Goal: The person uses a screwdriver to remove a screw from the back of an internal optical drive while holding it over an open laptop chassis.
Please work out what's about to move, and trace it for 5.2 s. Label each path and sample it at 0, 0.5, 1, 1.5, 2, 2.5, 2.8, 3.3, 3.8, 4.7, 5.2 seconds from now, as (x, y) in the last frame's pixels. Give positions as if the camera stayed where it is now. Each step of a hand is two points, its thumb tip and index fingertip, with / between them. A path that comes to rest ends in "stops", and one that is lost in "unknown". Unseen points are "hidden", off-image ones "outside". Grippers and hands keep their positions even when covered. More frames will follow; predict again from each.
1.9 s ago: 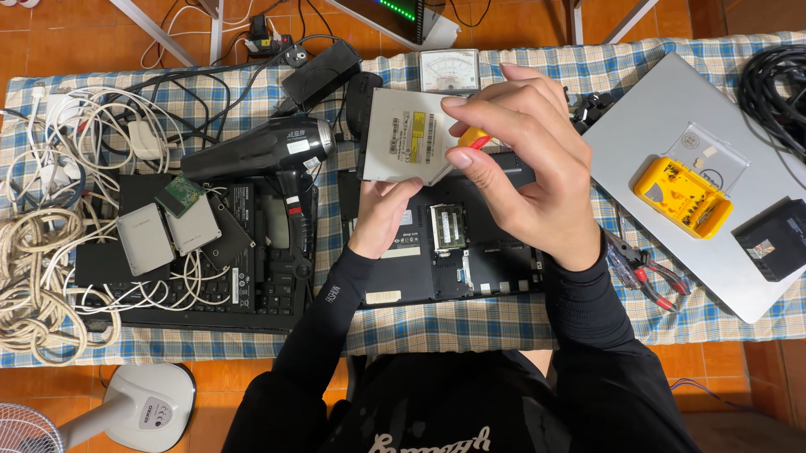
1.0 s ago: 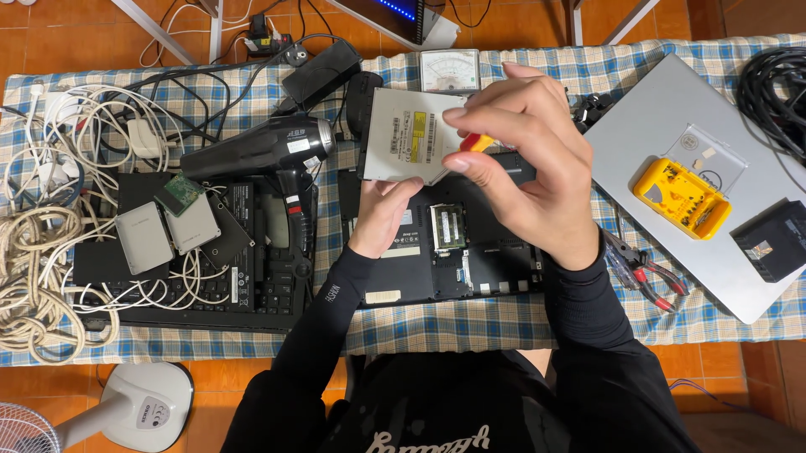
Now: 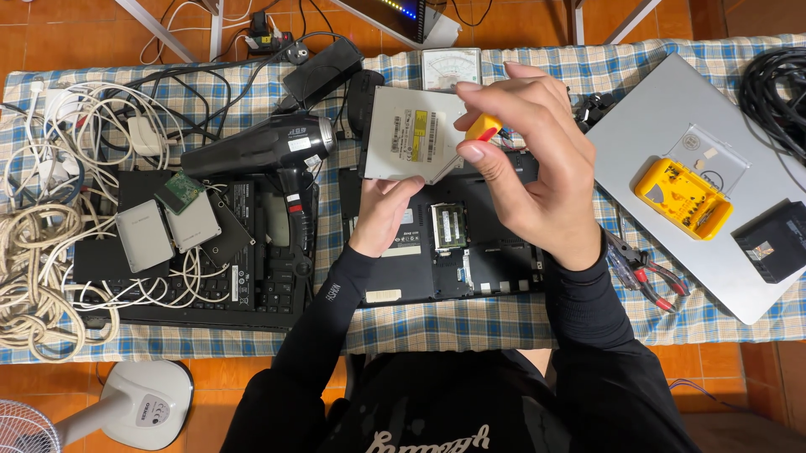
right hand: (459, 146)/(469, 95) (445, 157)/(457, 116) (461, 141)/(466, 100) (459, 143)/(466, 103) (454, 147)/(463, 107) (446, 156)/(459, 113) (462, 141)/(466, 105) (458, 142)/(468, 104) (462, 135)/(469, 100) (465, 139)/(470, 92) (462, 137)/(469, 92)

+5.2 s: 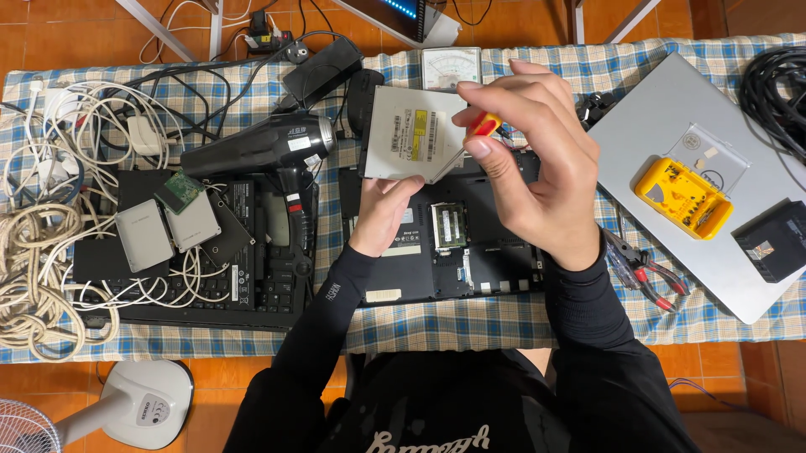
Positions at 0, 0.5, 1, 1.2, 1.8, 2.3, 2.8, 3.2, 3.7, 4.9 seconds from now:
right hand: (461, 136)/(468, 90) (455, 142)/(465, 100) (448, 153)/(460, 110) (462, 140)/(470, 97) (446, 153)/(458, 109) (453, 152)/(463, 102) (462, 141)/(467, 93) (456, 149)/(458, 106) (457, 142)/(463, 100) (448, 151)/(462, 108)

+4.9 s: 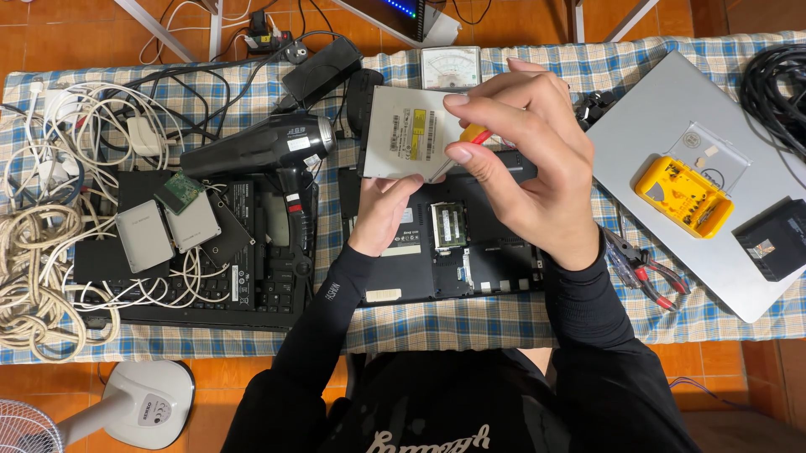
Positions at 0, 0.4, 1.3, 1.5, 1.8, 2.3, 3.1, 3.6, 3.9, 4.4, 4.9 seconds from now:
right hand: (446, 150)/(459, 107) (458, 140)/(460, 90) (460, 134)/(468, 89) (458, 147)/(465, 97) (459, 138)/(465, 93) (453, 143)/(463, 96) (464, 135)/(467, 88) (455, 140)/(466, 93) (463, 139)/(471, 90) (465, 137)/(469, 92) (451, 137)/(459, 94)

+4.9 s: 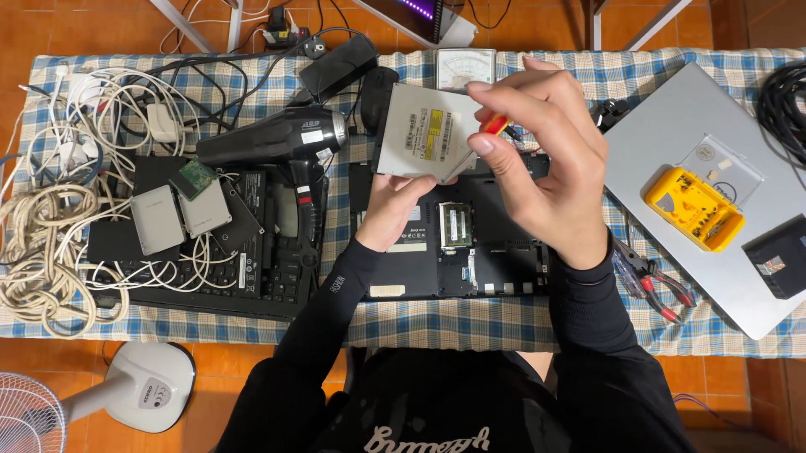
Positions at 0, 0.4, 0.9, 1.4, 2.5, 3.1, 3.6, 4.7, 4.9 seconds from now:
right hand: (468, 137)/(478, 94) (459, 146)/(473, 97) (479, 133)/(484, 84) (480, 137)/(485, 88) (481, 140)/(489, 91) (482, 137)/(490, 87) (480, 141)/(486, 96) (480, 141)/(483, 93) (466, 153)/(475, 107)

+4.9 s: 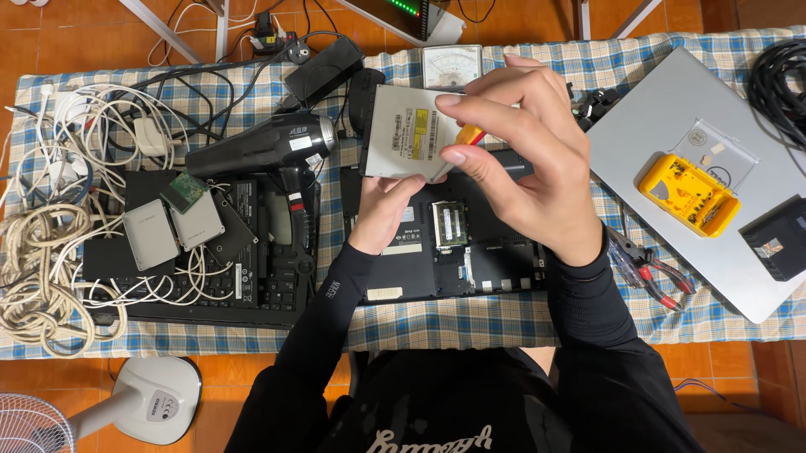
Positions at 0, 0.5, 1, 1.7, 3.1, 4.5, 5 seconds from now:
right hand: (445, 151)/(449, 104) (443, 152)/(453, 104) (449, 154)/(454, 107) (455, 144)/(455, 95) (449, 151)/(455, 102) (459, 139)/(462, 87) (456, 140)/(457, 93)

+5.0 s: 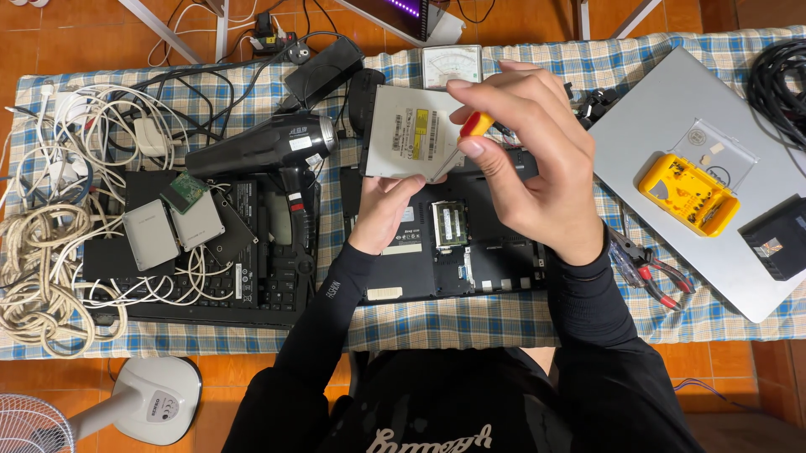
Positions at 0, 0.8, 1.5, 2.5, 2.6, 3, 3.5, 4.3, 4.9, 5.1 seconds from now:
yellow and red screwdriver: (470, 133) (464, 140) (467, 136) (469, 130) (470, 129) (469, 124) (484, 117) (544, 101) (569, 90) (572, 96)
left hand: (419, 177)/(417, 144) (419, 176)/(416, 143) (418, 178)/(416, 144) (419, 178)/(419, 145) (419, 177)/(420, 146) (418, 174)/(416, 140) (416, 174)/(416, 142) (407, 179)/(412, 150) (400, 174)/(406, 143) (400, 174)/(405, 142)
right hand: (457, 139)/(457, 92) (442, 151)/(448, 102) (455, 140)/(455, 93) (456, 135)/(462, 86) (456, 139)/(462, 86) (463, 123)/(474, 74) (487, 110)/(506, 58) (556, 96)/(588, 48) (580, 86)/(625, 29) (586, 91)/(634, 36)

